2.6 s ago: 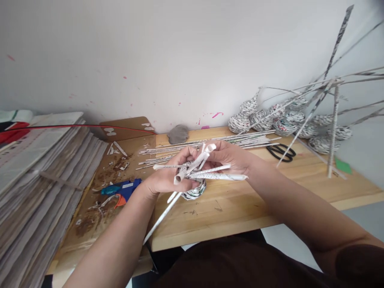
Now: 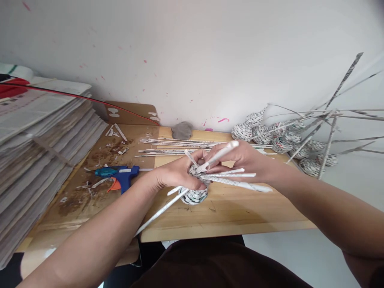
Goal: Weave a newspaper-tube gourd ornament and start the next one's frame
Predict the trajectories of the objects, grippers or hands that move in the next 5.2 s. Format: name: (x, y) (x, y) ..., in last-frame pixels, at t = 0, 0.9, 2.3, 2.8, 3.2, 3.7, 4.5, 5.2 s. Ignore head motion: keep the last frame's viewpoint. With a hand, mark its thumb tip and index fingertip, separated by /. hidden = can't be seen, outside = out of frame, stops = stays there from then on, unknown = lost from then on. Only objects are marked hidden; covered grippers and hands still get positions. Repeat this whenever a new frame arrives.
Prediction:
left hand: (204, 190)/(210, 166) (204, 193)/(215, 170) (201, 173)/(211, 168) (202, 180)/(217, 163) (200, 180)/(219, 164) (200, 173)/(219, 162) (208, 174)/(216, 164) (205, 182)/(218, 167)
right hand: (210, 177)/(203, 178) (210, 180)/(200, 182) (210, 174)/(204, 179) (209, 174)/(205, 181) (208, 178)/(203, 174) (208, 174)/(207, 174) (206, 183)/(211, 174) (209, 177)/(211, 175)

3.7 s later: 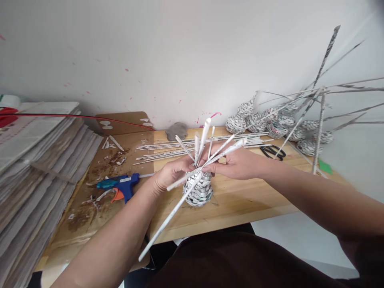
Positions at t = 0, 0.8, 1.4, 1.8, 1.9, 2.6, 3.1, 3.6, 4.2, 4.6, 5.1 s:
woven newspaper-tube gourd with loose spokes: (197, 185) (193, 183) (193, 181) (195, 181) (194, 181) (193, 176) stops
left hand: (195, 171)/(213, 158) (203, 171)/(211, 159) (202, 178)/(213, 162) (201, 176)/(212, 158) (202, 176)/(211, 161) (199, 169)/(201, 158) (199, 161)/(202, 154) (208, 183)/(206, 158) (209, 180)/(204, 161) stops
right hand: (202, 171)/(202, 171) (203, 180)/(207, 171) (204, 173)/(206, 171) (204, 169)/(205, 171) (203, 168)/(205, 170) (206, 166)/(205, 169) (208, 164)/(201, 158) (208, 163)/(202, 158) (210, 167)/(204, 162) (206, 167)/(202, 162) (208, 171)/(200, 168)

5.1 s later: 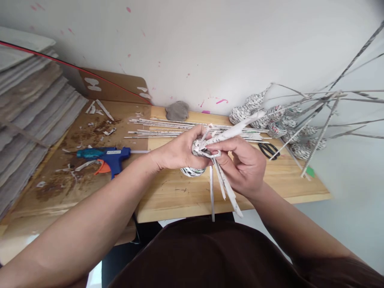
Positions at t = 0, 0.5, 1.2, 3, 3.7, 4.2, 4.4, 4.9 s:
right hand: (215, 154)/(209, 149) (213, 149)/(208, 143) (213, 157)/(204, 159) unknown

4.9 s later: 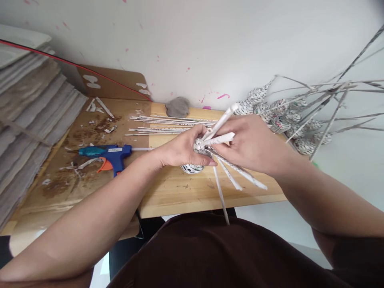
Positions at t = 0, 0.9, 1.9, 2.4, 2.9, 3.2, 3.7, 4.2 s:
woven newspaper-tube gourd with loose spokes: (196, 153) (197, 153) (194, 147) (196, 140) (197, 138) (193, 135) stops
left hand: (215, 166)/(215, 141) (211, 164)/(212, 141) (218, 165)/(211, 130) (216, 157)/(203, 131) (207, 146)/(202, 129) (199, 139)/(197, 126) (207, 143)/(199, 125) (201, 139)/(197, 123)
right hand: (214, 142)/(205, 147) (213, 153)/(213, 161) (200, 148)/(199, 153) (200, 145)/(202, 150) (202, 145)/(205, 153) (197, 141)/(199, 152) unknown

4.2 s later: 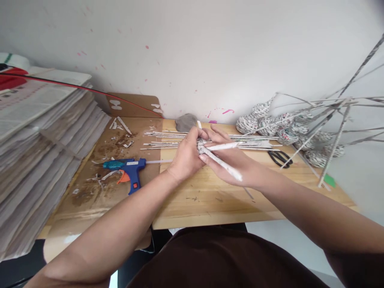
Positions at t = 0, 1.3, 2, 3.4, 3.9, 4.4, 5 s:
woven newspaper-tube gourd with loose spokes: (201, 148) (201, 145) (196, 142) (192, 138) (188, 139) (192, 140) (197, 140)
left hand: (209, 153)/(205, 139) (214, 152)/(203, 134) (211, 150)/(200, 134) (214, 146)/(193, 128) (212, 144)/(195, 128) unknown
right hand: (203, 156)/(199, 159) (204, 143)/(203, 138) (201, 146)/(202, 148) unknown

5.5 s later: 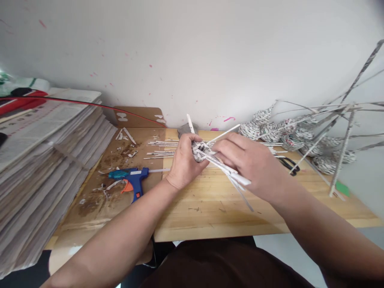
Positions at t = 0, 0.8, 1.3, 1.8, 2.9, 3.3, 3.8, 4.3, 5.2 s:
woven newspaper-tube gourd with loose spokes: (199, 151) (202, 155) (203, 157) (205, 159) (206, 158) (206, 158) (207, 159) (209, 162) (209, 163)
left hand: (207, 156)/(201, 142) (212, 161)/(205, 143) (218, 165)/(206, 132) (219, 167)/(208, 129) (216, 163)/(222, 150) (215, 164)/(210, 131) (217, 165)/(215, 145) (217, 170)/(216, 148) (223, 182)/(215, 151)
right hand: (218, 158)/(212, 158) (226, 165)/(231, 174) (217, 186)/(229, 192) (228, 191)/(245, 196) (227, 181)/(232, 184) (228, 181)/(219, 178) (241, 182)/(225, 169) (246, 143)/(243, 145) (237, 132)/(247, 147)

